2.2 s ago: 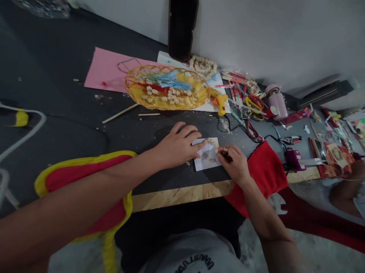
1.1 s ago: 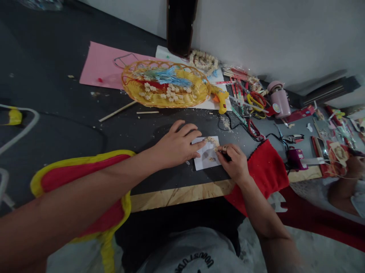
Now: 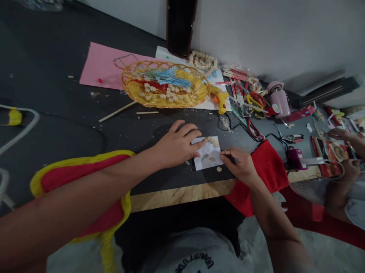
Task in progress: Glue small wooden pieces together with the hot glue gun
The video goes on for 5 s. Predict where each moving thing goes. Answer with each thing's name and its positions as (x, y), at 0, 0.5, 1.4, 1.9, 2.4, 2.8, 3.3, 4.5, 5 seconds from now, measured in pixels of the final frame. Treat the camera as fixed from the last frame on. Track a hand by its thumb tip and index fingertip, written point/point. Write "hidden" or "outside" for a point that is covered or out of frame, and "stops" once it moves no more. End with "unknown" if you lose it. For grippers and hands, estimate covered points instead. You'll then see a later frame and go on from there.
small wooden piece: hidden hidden hidden hidden hidden (224, 126) (229, 131) (217, 134) (214, 137)
left hand: (197, 153)/(203, 144) (198, 154)/(201, 145) (201, 147)/(204, 144) (200, 147)/(200, 143) (198, 147)/(202, 142) (198, 146)/(200, 142) (196, 149)/(200, 145) (198, 152)/(199, 146) (197, 152)/(198, 147)
right hand: (222, 156)/(220, 158) (219, 137)/(216, 138) (214, 134)/(212, 136) (215, 136)/(211, 136) (216, 134)/(212, 135) (222, 129)/(216, 129) (223, 131)/(223, 135) (215, 136)/(209, 137) (213, 139)/(208, 139)

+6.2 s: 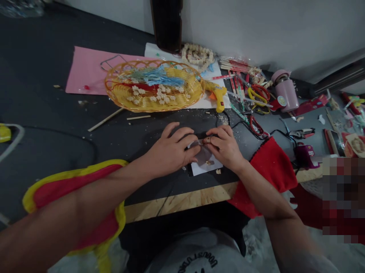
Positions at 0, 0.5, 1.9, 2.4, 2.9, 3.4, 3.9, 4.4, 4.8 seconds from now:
small wooden piece: (207, 140) (208, 140) (229, 129) (229, 129) (230, 127) (224, 129) (207, 137) (205, 140) (206, 141)
right hand: (206, 141)/(203, 144) (207, 142)/(202, 144) (231, 125)/(226, 135) (229, 131)/(226, 135) (228, 128)/(226, 135) (221, 135)/(217, 136) (207, 143)/(202, 140) (208, 141)/(204, 145) (208, 141)/(203, 145)

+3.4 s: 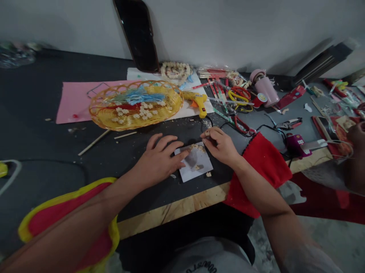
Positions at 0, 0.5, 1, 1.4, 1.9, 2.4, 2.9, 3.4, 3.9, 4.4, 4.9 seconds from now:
small wooden piece: (206, 133) (193, 143) (192, 146) (193, 147) (192, 146) (198, 140) (197, 142) (201, 141) (198, 144) (198, 144) (207, 137)
right hand: (205, 139)/(202, 141) (194, 149)/(188, 147) (194, 146)/(192, 151) (195, 147)/(191, 151) (194, 148)/(189, 150) (196, 145)/(192, 144) (196, 145)/(192, 147) (200, 142)/(195, 145) (195, 151)/(193, 146) (195, 151)/(192, 144) (208, 134)/(207, 145)

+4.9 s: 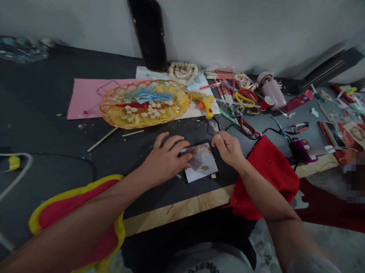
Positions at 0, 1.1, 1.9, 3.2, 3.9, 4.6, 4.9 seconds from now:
yellow woven basket: (145, 104) (145, 104) (145, 105) (133, 98) stops
small wooden piece: (214, 139) hidden hidden hidden (198, 145) stops
right hand: (215, 136)/(214, 146) (214, 106)/(214, 104) (183, 109)/(183, 109) (193, 129)/(191, 127) (200, 150)/(196, 151) stops

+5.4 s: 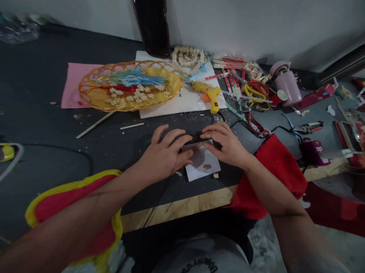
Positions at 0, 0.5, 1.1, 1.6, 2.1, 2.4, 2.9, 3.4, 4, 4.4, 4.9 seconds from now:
yellow hot glue gun: (211, 93) (211, 93) (214, 90) (244, 100) (229, 113) (225, 118) stops
small wooden piece: (207, 136) hidden hidden hidden hidden hidden (205, 143) stops
right hand: (206, 143)/(201, 141) (216, 104)/(220, 99) (212, 96)/(220, 90) (241, 117)/(252, 109) (228, 123)/(236, 116) (226, 131)/(227, 124) (204, 148)/(200, 143) stops

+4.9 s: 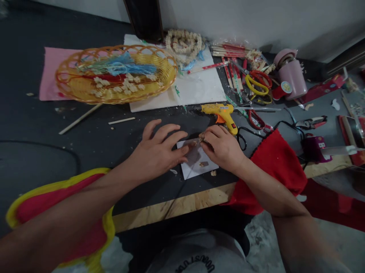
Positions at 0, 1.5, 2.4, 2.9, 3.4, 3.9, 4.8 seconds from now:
yellow hot glue gun: (223, 111) (241, 119) (239, 121) (226, 105) (221, 109) stops
small wooden piece: (201, 139) (213, 148) (213, 148) (213, 148) (200, 141) (199, 141) (213, 148)
right hand: (202, 143)/(198, 140) (237, 138)/(232, 133) (239, 130)/(232, 138) (229, 105)/(232, 113) (199, 146)/(194, 139) (199, 145)/(197, 143) (237, 123)/(240, 123)

